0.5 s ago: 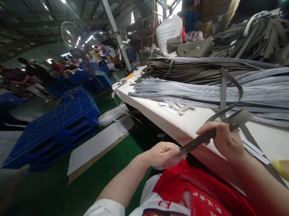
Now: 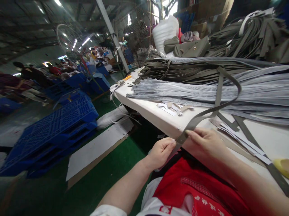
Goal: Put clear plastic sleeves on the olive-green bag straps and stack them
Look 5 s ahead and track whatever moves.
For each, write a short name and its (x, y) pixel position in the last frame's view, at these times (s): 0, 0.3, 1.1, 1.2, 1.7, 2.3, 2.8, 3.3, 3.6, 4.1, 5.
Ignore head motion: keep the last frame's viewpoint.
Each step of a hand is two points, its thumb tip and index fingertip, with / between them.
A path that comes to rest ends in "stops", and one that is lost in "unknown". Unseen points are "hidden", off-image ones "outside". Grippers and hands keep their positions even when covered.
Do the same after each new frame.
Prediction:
olive-green bag strap: (221, 107) (197, 102) (194, 101) (196, 102) (201, 95) (194, 105) (193, 110) (192, 104) (194, 105) (195, 103) (188, 98)
clear plastic sleeve: (170, 156) (168, 151) (155, 148) (159, 146) (174, 136) (164, 139) (161, 145) (166, 139) (170, 135) (176, 127) (171, 121)
left hand: (176, 143)/(181, 150) (173, 139)/(179, 143) (170, 125)/(171, 134) (172, 120)/(176, 130) (180, 114)/(181, 125) (173, 120)/(173, 132) (173, 121)/(171, 133) (180, 111)/(181, 123) (179, 115)/(179, 126) (180, 115)/(181, 125) (183, 98)/(183, 113)
right hand: (185, 133)/(188, 142) (182, 137)/(183, 141) (172, 112)/(164, 121) (172, 115)/(163, 121) (188, 95)/(178, 107) (193, 91)/(181, 104) (201, 89)/(197, 94) (180, 104)/(172, 112) (196, 89)/(190, 101) (194, 92)/(189, 107) (187, 84)/(174, 97)

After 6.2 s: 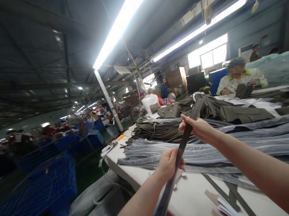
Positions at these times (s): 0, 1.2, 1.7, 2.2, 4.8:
olive-green bag strap: (182, 149) (185, 167) (176, 172) (177, 172) hidden
clear plastic sleeve: (166, 195) (175, 199) (166, 202) (169, 198) hidden
left hand: (177, 147)/(182, 158) (184, 144)/(194, 155) (182, 135)/(188, 143) (186, 131)/(192, 140) (175, 172)/(170, 160)
right hand: (181, 116)/(182, 128) (187, 105)/(187, 114) (177, 107)/(180, 115) (181, 106)/(182, 115) unknown

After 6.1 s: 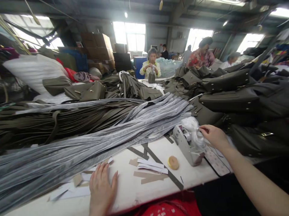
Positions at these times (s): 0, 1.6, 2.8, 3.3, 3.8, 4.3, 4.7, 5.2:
clear plastic sleeve: (198, 130) (177, 167) hidden outside outside (106, 190) (120, 185) (137, 176)
left hand: (115, 173)/(108, 164) (163, 156)/(167, 164) unknown

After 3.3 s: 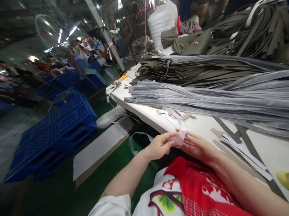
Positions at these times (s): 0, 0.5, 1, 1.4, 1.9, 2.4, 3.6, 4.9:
clear plastic sleeve: (174, 140) (179, 146) (201, 128) (210, 134) (244, 143) (264, 158) (241, 144) (93, 164)
clear plastic sleeve: hidden hidden hidden hidden hidden hidden outside (117, 158)
left hand: (177, 143)/(179, 136) (180, 136)/(185, 136) (198, 131)/(200, 133) (201, 140)/(203, 133) (246, 150)/(234, 140) (271, 182)/(279, 188) (256, 167)/(256, 168) (29, 132)/(44, 130)
right hand: (185, 137)/(177, 133) (199, 140)/(192, 141) (221, 138)/(211, 125) (226, 132)/(218, 136) (252, 146)/(244, 150) outside outside unknown

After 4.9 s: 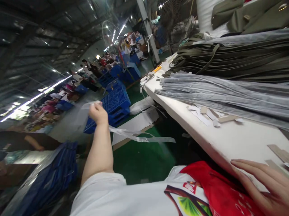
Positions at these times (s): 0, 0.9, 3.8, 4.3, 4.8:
clear plastic sleeve: (126, 136) (215, 151) hidden hidden (232, 112)
clear plastic sleeve: (142, 138) (251, 159) hidden hidden (228, 130)
left hand: (97, 104)/(104, 104) (215, 164)/(228, 168) unknown

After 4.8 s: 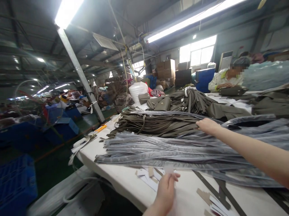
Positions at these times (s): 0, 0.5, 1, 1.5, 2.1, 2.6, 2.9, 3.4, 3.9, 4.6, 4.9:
clear plastic sleeve: (169, 170) (156, 194) (150, 215) outside outside outside outside outside outside outside outside
clear plastic sleeve: (174, 195) (155, 179) (147, 194) outside outside outside outside outside outside hidden outside
olive-green bag strap: (194, 125) (192, 149) hidden hidden outside (215, 201) (214, 190) (220, 191) (196, 177) (185, 186) (186, 182)
left hand: (173, 174)/(177, 182) (155, 143)/(155, 148) (151, 152)/(152, 157) outside outside outside outside outside outside outside outside
right hand: (196, 131)/(198, 129) (233, 161)/(239, 162) unknown

